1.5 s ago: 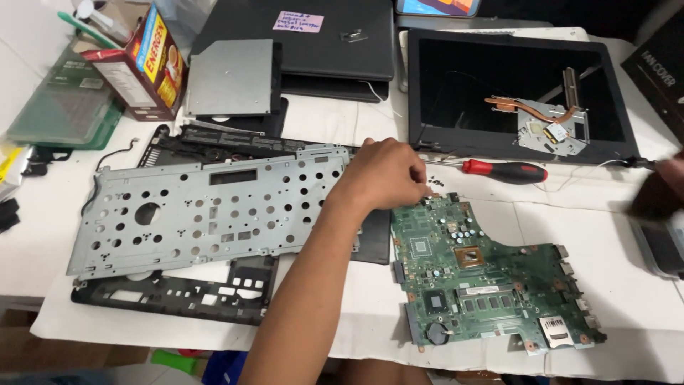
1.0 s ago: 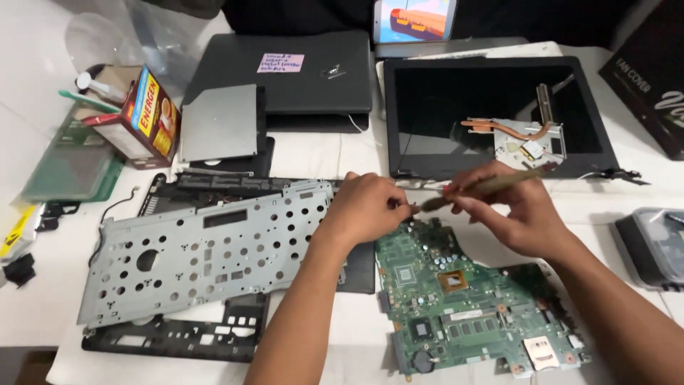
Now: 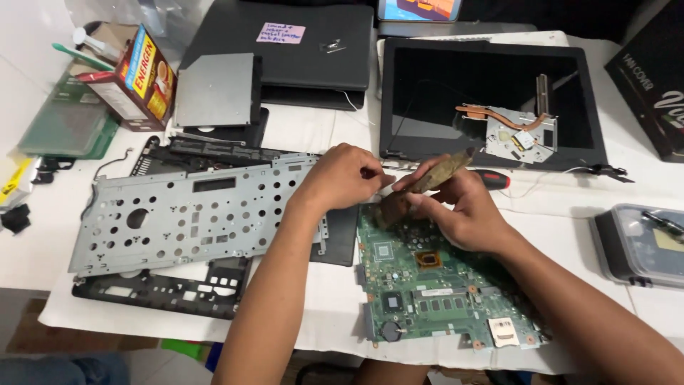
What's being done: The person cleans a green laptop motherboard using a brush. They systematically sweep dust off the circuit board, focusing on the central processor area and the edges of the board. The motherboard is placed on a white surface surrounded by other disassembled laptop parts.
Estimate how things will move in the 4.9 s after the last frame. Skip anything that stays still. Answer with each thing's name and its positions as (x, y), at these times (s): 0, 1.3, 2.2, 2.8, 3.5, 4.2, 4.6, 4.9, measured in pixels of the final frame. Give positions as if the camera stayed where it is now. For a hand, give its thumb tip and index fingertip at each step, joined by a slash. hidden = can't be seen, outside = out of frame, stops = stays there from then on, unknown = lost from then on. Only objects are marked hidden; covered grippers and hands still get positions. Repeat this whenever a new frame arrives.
wooden-handled paintbrush: (425, 184) (450, 189) (454, 195) (443, 201) (442, 205) (418, 228) (425, 230) (421, 241)
left hand: (382, 179)/(383, 189) (399, 196)/(393, 195) (394, 198)/(391, 193) (394, 196)/(391, 193) (389, 194)/(390, 196) (392, 188)/(392, 195) stops
right hand: (407, 198)/(409, 182) (435, 199)/(432, 195) (435, 212)/(432, 209) (426, 211)/(428, 209) (422, 211)/(412, 214) (404, 238)/(391, 231) (405, 243)/(390, 237) (404, 255)/(393, 254)

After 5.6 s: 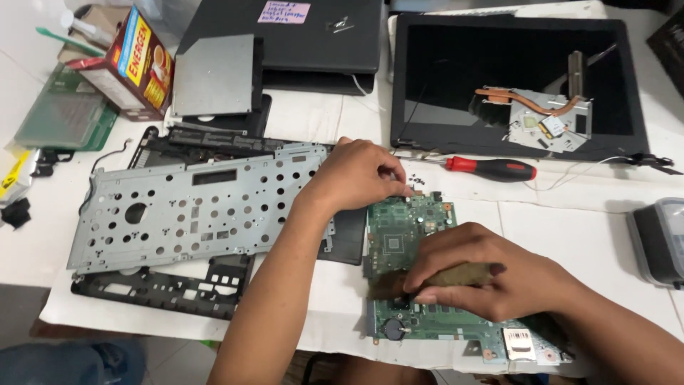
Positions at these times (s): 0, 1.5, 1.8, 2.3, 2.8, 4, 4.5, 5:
wooden-handled paintbrush: (438, 278) (448, 276) (443, 230) (440, 228) (435, 236) (471, 186) (473, 191) (484, 191)
right hand: (416, 300)/(406, 297) (427, 285)/(429, 304) (420, 245)/(408, 237) (415, 234)/(408, 236) (417, 243)/(409, 253) (451, 186)/(439, 195) (456, 205)/(440, 200) (463, 200)/(453, 203)

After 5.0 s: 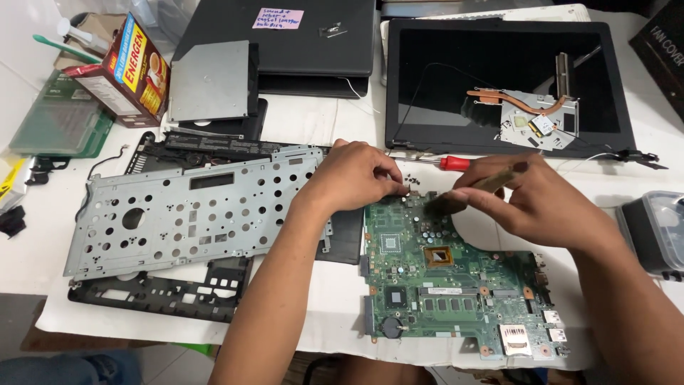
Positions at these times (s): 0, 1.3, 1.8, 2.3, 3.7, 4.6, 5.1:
wooden-handled paintbrush: (479, 187) (504, 181) (464, 226) (467, 234) (453, 270) (516, 210) (512, 214)
right hand: (459, 196)/(449, 200) (470, 176)/(469, 194) (446, 242)/(444, 259) (446, 245)/(447, 260) (437, 287)/(435, 300) (493, 226)/(488, 241) (492, 235)/(472, 235)

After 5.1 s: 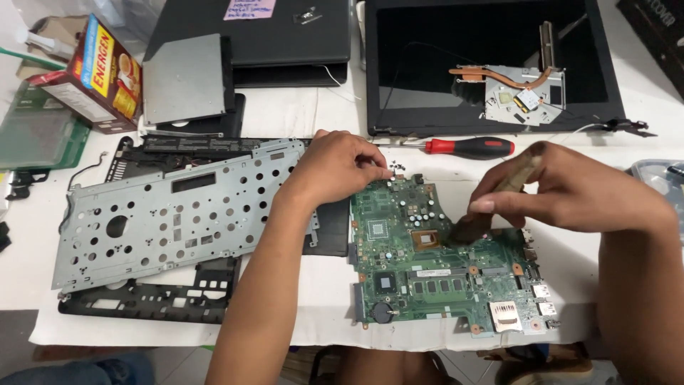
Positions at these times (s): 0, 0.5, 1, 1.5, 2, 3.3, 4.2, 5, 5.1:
wooden-handled paintbrush: (497, 195) (540, 263) (568, 253) (611, 262) (653, 343) (572, 377) (567, 295) (564, 272) (568, 269)
right hand: (477, 217)/(459, 219) (521, 274)/(510, 276) (539, 240)/(543, 268) (588, 238)/(573, 272) (613, 311)/(597, 347) (520, 370)/outside (540, 286)/(562, 314) (536, 262)/(541, 290) (538, 255)/(533, 278)

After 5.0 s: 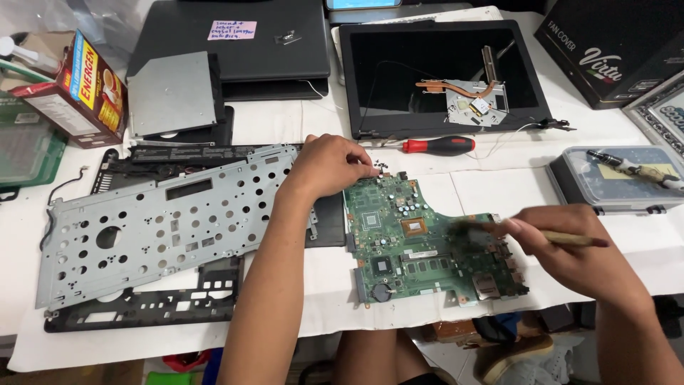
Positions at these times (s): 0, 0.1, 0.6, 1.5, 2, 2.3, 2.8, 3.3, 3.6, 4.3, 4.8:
wooden-handled paintbrush: (528, 233) (530, 233) (539, 225) (514, 250) (511, 274) (506, 282) (506, 277) (505, 269) (506, 275) (541, 307) (525, 253)
right hand: (507, 226)/(512, 252) (506, 224)/(504, 245) (516, 219)/(503, 237) (489, 242)/(476, 262) (476, 265)/(478, 294) (475, 273)/(487, 294) (478, 269)/(479, 290) (479, 267)/(501, 288) (480, 277)/(505, 301) (496, 296)/(528, 336) (503, 239)/(491, 260)

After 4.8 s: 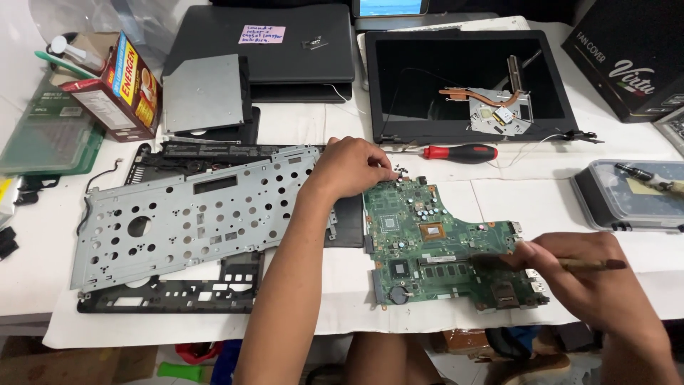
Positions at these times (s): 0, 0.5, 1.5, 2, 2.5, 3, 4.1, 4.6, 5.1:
wooden-handled paintbrush: (547, 263) (534, 307) (461, 272) (451, 285) (442, 209) (429, 227) (428, 214) (438, 160) (437, 173)
left hand: (394, 174)/(389, 181) (395, 175)/(390, 180) (396, 175)/(392, 180) (396, 174)/(392, 180) (395, 174)/(392, 178) (397, 172)/(392, 178) (394, 171)/(395, 171) (390, 164)/(394, 170) (385, 160)/(387, 171)
right hand: (524, 248)/(512, 269) (496, 302)/(496, 320) (440, 273)/(441, 278) (424, 306)/(417, 295) (422, 222)/(418, 215) (423, 242)/(401, 237) (418, 217)/(417, 222) (424, 168)/(413, 167) (425, 178)/(413, 182)

